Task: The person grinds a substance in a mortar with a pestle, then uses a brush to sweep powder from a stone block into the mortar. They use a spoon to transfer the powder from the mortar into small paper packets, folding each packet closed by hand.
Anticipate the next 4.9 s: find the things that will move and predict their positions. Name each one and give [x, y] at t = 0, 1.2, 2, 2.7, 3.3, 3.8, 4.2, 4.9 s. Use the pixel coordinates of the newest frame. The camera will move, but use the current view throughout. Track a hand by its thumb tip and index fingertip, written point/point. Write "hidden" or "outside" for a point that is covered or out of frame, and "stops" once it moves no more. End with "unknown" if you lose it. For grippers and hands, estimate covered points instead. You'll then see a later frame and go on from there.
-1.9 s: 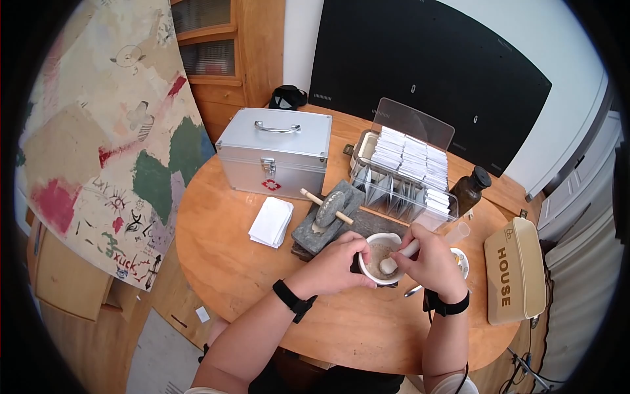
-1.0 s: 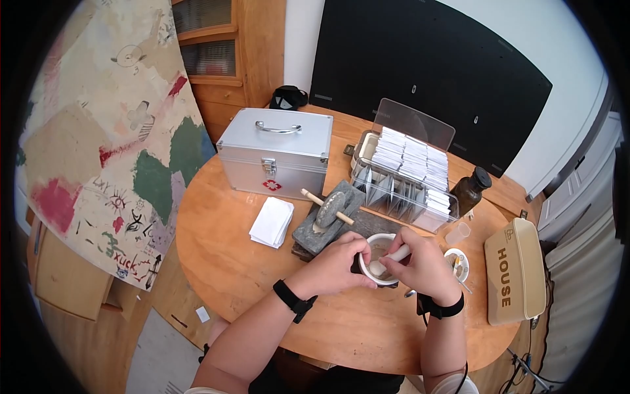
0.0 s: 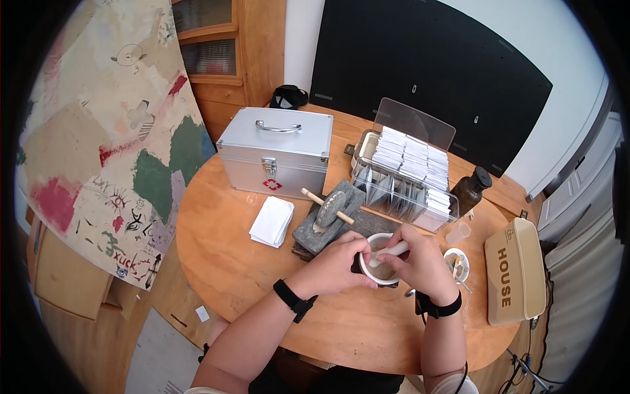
white ceramic pestle: [390, 252] [392, 258] [395, 248] [398, 258] [403, 254] [399, 258] [393, 258] [399, 259]

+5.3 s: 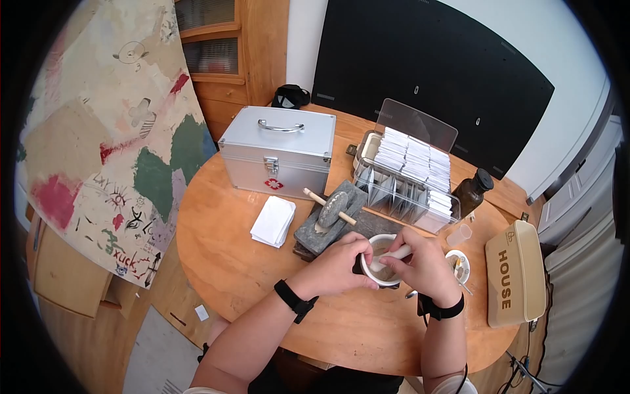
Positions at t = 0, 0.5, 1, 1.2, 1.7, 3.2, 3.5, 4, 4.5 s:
white ceramic pestle: [392, 257] [391, 257] [391, 255] [398, 261] [396, 260] [396, 260] [398, 250] stops

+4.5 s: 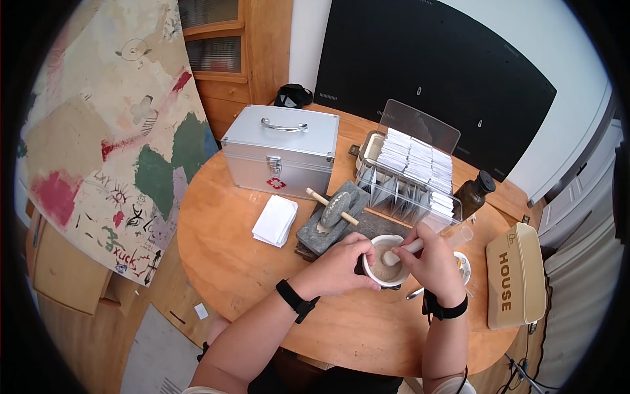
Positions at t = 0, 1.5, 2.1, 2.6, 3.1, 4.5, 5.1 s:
white ceramic pestle: [405, 250] [403, 250] [395, 252] [393, 255] [395, 261] [397, 261] [404, 256]

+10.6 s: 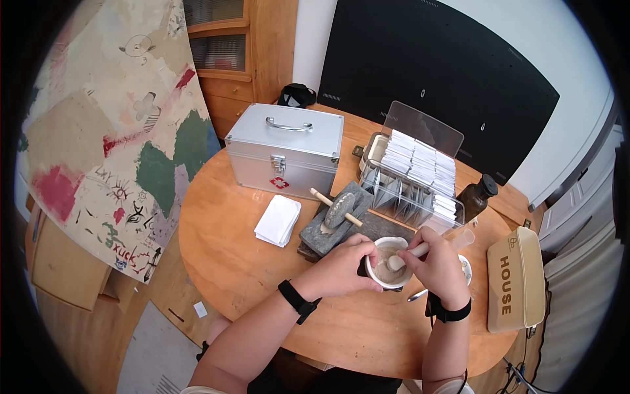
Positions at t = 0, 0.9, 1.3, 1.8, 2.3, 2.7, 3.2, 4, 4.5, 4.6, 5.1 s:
right hand: [400, 255]/[414, 250] [397, 253]/[411, 249] [401, 255]/[414, 251] [403, 256]/[416, 252] [400, 259]/[414, 256] [395, 264]/[409, 257] [400, 260]/[413, 255] [392, 262]/[406, 258] [391, 264]/[405, 258] [396, 263]/[410, 257] [399, 258]/[413, 253]

